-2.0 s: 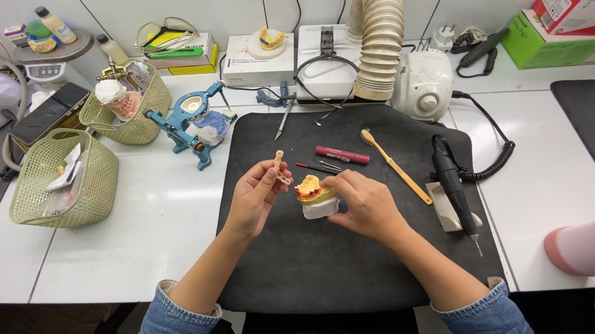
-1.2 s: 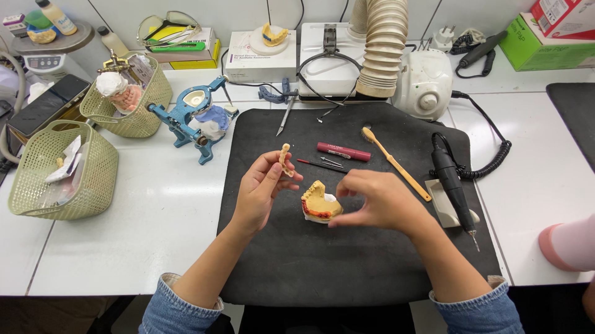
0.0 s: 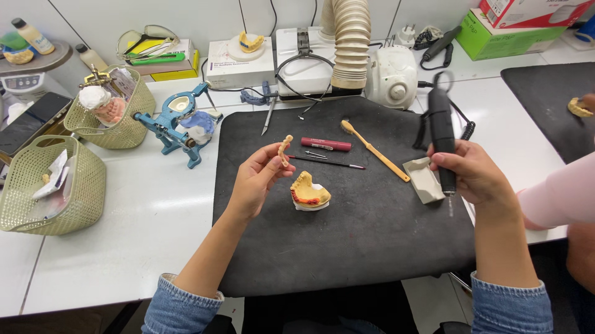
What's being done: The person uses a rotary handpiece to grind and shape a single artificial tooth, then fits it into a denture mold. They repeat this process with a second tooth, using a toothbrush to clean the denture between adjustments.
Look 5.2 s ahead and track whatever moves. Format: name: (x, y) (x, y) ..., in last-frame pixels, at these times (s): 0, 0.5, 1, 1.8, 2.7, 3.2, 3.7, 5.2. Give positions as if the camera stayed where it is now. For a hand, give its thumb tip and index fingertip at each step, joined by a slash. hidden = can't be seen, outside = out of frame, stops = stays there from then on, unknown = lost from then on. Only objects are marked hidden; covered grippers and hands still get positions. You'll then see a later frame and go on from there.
curved row of artificial teeth: (283, 151) (313, 158) (321, 167) (320, 174) stops
black rotary handpiece: (443, 137) (420, 157) (403, 186) (401, 191) (404, 194) (404, 196) (402, 198) (401, 203)
left hand: (279, 156)/(288, 145) (307, 164)/(317, 153) (313, 169)/(322, 169) (316, 174)/(323, 174) stops
right hand: (430, 160)/(428, 156) (385, 159)/(374, 149) (344, 179)/(348, 168) (339, 183)/(339, 169) (340, 183)/(344, 172) stops

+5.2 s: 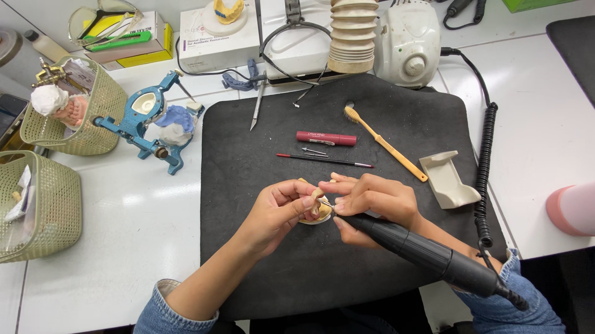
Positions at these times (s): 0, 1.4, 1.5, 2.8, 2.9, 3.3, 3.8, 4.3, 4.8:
curved row of artificial teeth: (315, 199) (315, 200) (315, 200) (317, 201) (317, 201) (317, 201) (317, 201) (318, 193) (314, 186)
black rotary handpiece: (417, 250) (413, 255) (418, 248) (428, 242) (428, 243) (424, 249) (423, 251) (450, 223) (457, 225)
left hand: (309, 198)/(319, 197) (311, 198)/(320, 196) (311, 199)/(320, 196) (311, 199)/(322, 197) (311, 199)/(321, 197) (312, 200)/(321, 198) (311, 201)/(320, 198) (310, 197)/(321, 183) (309, 195)/(320, 178)
right hand: (338, 215)/(343, 208) (338, 215)/(342, 210) (337, 214)/(342, 209) (345, 215)/(350, 206) (345, 215)/(350, 205) (341, 217)/(345, 207) (337, 216)/(342, 209) (362, 212)/(368, 202) (370, 203)/(377, 194)

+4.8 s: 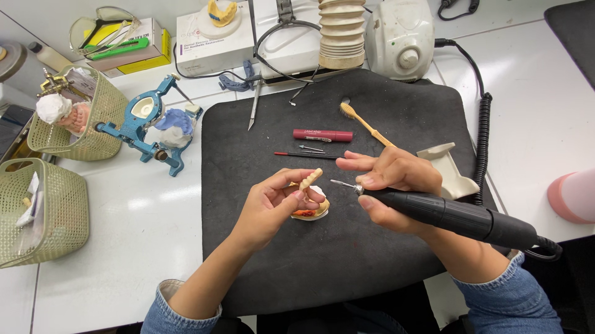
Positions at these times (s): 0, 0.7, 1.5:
curved row of artificial teeth: (308, 182) (268, 167) (302, 195)
black rotary handpiece: (446, 214) (442, 214) (416, 242)
left hand: (302, 191)/(313, 174) (280, 171)/(290, 156) (304, 202)/(302, 191)
right hand: (361, 196)/(367, 186) (359, 193)/(367, 183) (335, 216)/(341, 204)

